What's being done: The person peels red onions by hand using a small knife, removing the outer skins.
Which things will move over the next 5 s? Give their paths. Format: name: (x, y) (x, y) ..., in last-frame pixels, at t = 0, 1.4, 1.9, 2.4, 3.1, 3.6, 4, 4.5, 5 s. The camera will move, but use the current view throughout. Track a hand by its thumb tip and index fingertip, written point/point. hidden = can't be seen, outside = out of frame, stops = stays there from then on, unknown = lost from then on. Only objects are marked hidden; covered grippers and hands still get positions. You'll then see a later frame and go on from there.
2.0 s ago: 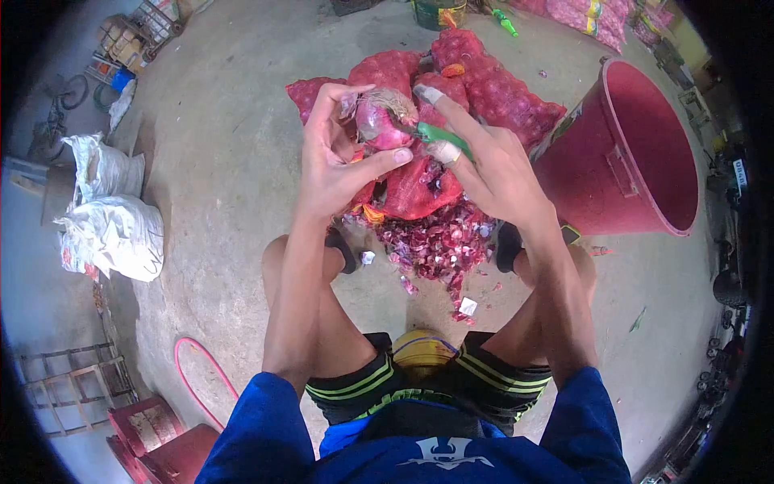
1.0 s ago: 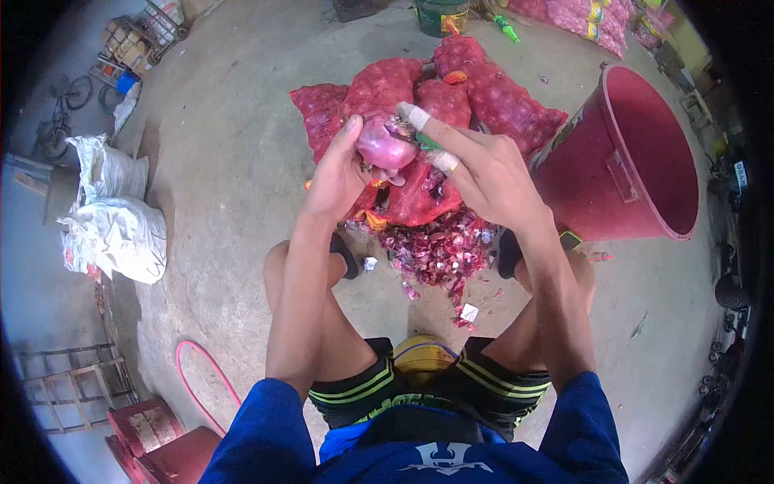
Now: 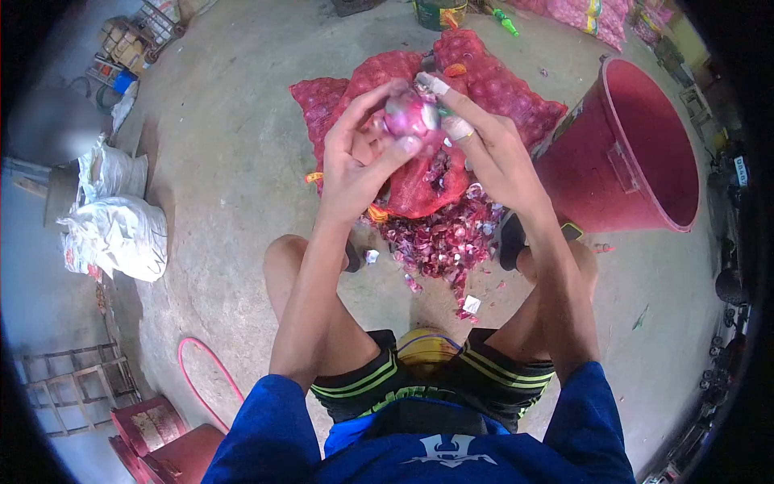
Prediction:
red onion: (411, 116) (376, 101) (375, 111) (383, 116) (379, 119) (380, 112) (381, 110) (396, 101) (387, 103)
small green-handled knife: (444, 113) (457, 113) (435, 127) (433, 132) (428, 131) (422, 127) (423, 120) (471, 89) (425, 124)
left hand: (421, 143)/(396, 82) (395, 124)/(361, 77) (407, 124)/(359, 89) (413, 137)/(378, 89) (409, 141)/(377, 91) (409, 136)/(374, 84) (410, 132)/(374, 82) (411, 129)/(384, 76) (414, 129)/(369, 80)
right hand: (449, 124)/(432, 81) (463, 126)/(458, 85) (437, 141)/(433, 95) (438, 144)/(422, 95) (441, 149)/(418, 108) (433, 140)/(418, 91) (429, 131)/(412, 95) (471, 96)/(460, 68) (432, 141)/(419, 92)

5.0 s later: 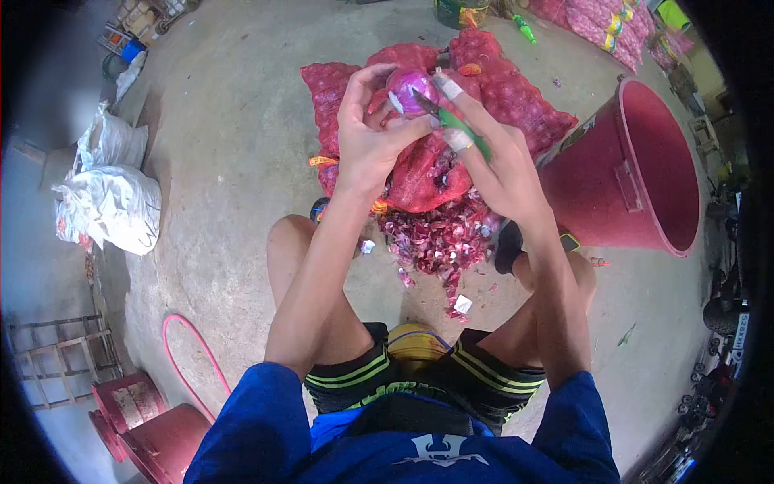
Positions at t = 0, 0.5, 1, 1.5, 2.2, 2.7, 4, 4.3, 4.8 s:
red onion: (411, 92) (413, 92) (408, 101) (404, 105) (404, 92) (402, 100) (400, 96) (417, 103) (393, 80)
small green-handled knife: (449, 119) (486, 88) (470, 100) (444, 115) (449, 110) (473, 89) (438, 110) (448, 100) (476, 86)
left hand: (437, 122)/(396, 67) (438, 128)/(399, 64) (427, 119)/(392, 78) (434, 131)/(386, 85) (422, 107)/(397, 70) (419, 123)/(381, 78) (401, 103)/(391, 75) (404, 102)/(408, 83) (368, 87)/(396, 73)
right hand: (454, 136)/(446, 85) (489, 102)/(481, 69) (478, 112)/(468, 84) (451, 130)/(435, 96) (458, 130)/(447, 94) (469, 110)/(465, 75) (448, 134)/(439, 82) (454, 114)/(442, 76) (479, 105)/(475, 70)

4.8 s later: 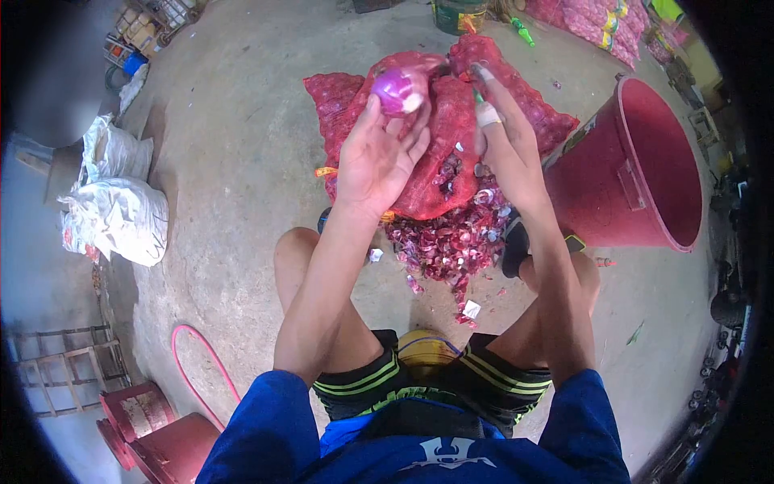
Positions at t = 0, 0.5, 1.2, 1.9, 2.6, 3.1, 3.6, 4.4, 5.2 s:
red onion: (398, 92) (420, 102) (421, 99) (417, 98) (405, 125) (398, 100) (402, 99) (410, 111) (408, 108)
small green-handled knife: (478, 96) (455, 117) (470, 99) (491, 85) (490, 114) (534, 98) (459, 120) (449, 125) (455, 125)
left hand: (374, 100)/(400, 85) (395, 104)/(417, 96) (400, 108)/(413, 85) (396, 111)/(407, 85) (439, 137)/(406, 100) (373, 99)/(392, 85) (406, 110)/(391, 78) (425, 133)/(400, 83) (382, 94)/(404, 95)
right hand: (481, 114)/(477, 79) (455, 132)/(450, 82) (473, 116)/(463, 83) (487, 102)/(483, 71) (455, 138)/(466, 78) (493, 103)/(506, 78) (469, 136)/(452, 140) (463, 139)/(456, 129) (457, 141)/(457, 89)

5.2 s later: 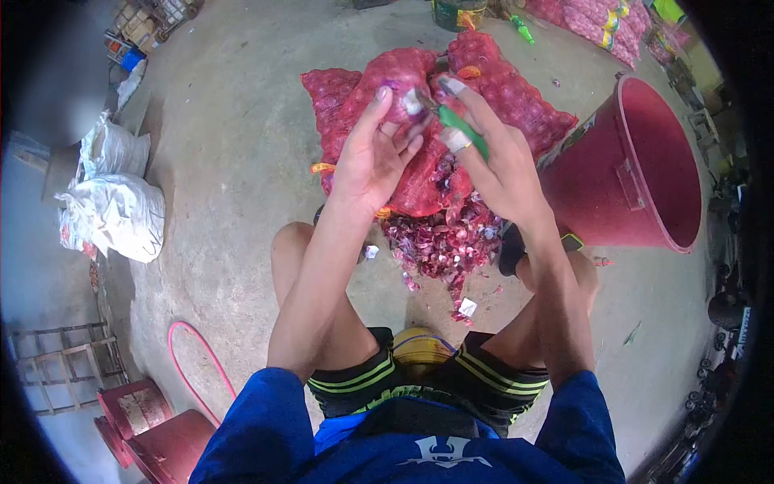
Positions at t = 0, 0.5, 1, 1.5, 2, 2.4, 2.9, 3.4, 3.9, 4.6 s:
red onion: (403, 103) (415, 115) (410, 119) (427, 122) (420, 112) (401, 111) (390, 104) (405, 111) (393, 102) (403, 105)
small green-handled knife: (450, 120) (449, 112) (441, 125) (464, 98) (471, 101) (452, 126) (456, 127) (447, 113) (452, 127) (460, 139)
left hand: (376, 89)/(398, 90) (387, 97)/(415, 100) (386, 96)/(417, 104) (403, 111)/(423, 101) (408, 121)/(413, 81) (411, 123)/(395, 79) (408, 118)/(381, 75) (423, 131)/(400, 81) (412, 121)/(386, 77) (414, 122)/(392, 74)
right hand: (452, 136)/(453, 84) (454, 129)/(441, 80) (452, 142)/(432, 94) (469, 109)/(455, 76) (480, 111)/(470, 76) (465, 143)/(445, 93) (454, 143)/(449, 89) (451, 135)/(449, 89) (454, 141)/(451, 93) (455, 114)/(436, 86)

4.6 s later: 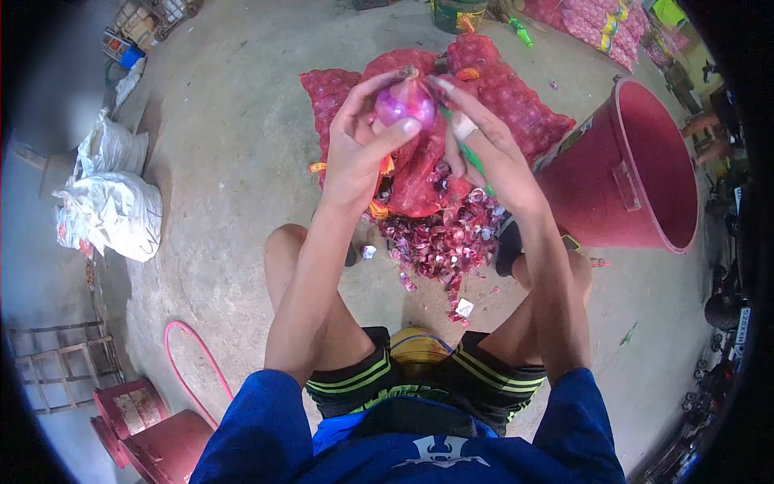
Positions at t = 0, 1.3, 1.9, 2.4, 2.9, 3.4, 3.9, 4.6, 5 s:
red onion: (405, 105) (405, 103) (385, 99) (386, 97) (406, 103) (417, 100) (412, 105) (398, 98) (411, 105)
small green-handled knife: (461, 139) (453, 122) (437, 130) (449, 135) (456, 98) (455, 103) (467, 96) (443, 129) (443, 116)
left hand: (416, 122)/(395, 75) (429, 129)/(388, 85) (406, 121)/(362, 85) (406, 117)/(364, 84) (412, 125)/(390, 80) (417, 120)/(408, 79) (405, 124)/(403, 82) (391, 107)/(384, 80) (407, 117)/(396, 83)
right hand: (457, 115)/(437, 88) (449, 136)/(442, 87) (443, 147)/(449, 87) (442, 135)/(436, 95) (457, 114)/(449, 79) (457, 121)/(442, 80) (468, 113)/(462, 78) (445, 145)/(441, 89) (447, 131)/(436, 87)

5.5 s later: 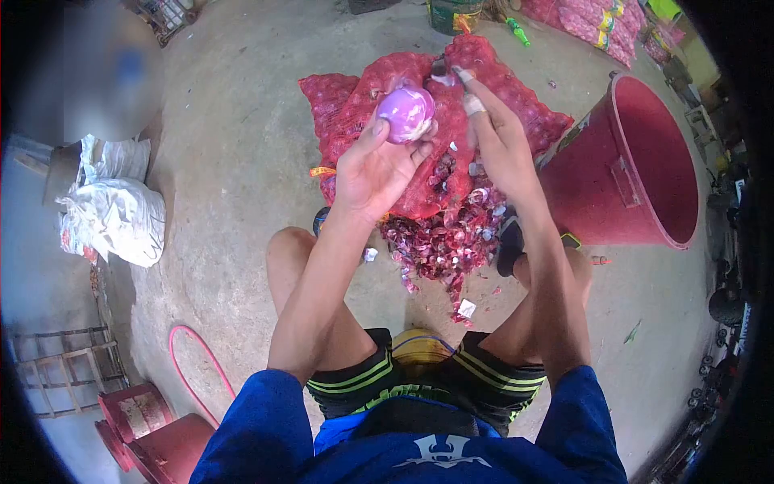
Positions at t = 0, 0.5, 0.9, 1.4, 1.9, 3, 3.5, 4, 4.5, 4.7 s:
small green-handled knife: (466, 90) (453, 131) (451, 113) (444, 122) (460, 96) hidden (436, 129) (463, 93) (436, 112) (436, 111)
left hand: (384, 127)/(401, 85) (413, 135)/(387, 82) (422, 154)/(399, 93) (408, 137)/(379, 83) (397, 119)/(402, 87) (424, 139)/(399, 90) (428, 141)/(391, 91) (430, 148)/(398, 90) (417, 132)/(388, 82) (409, 124)/(394, 84)
right hand: (467, 106)/(460, 80) (462, 146)/(448, 91) (454, 124)/(438, 87) (453, 135)/(442, 87) (462, 113)/(448, 82) (455, 124)/(450, 81) (448, 147)/(435, 95) (464, 103)/(455, 80) (438, 132)/(428, 90) (444, 123)/(432, 89)

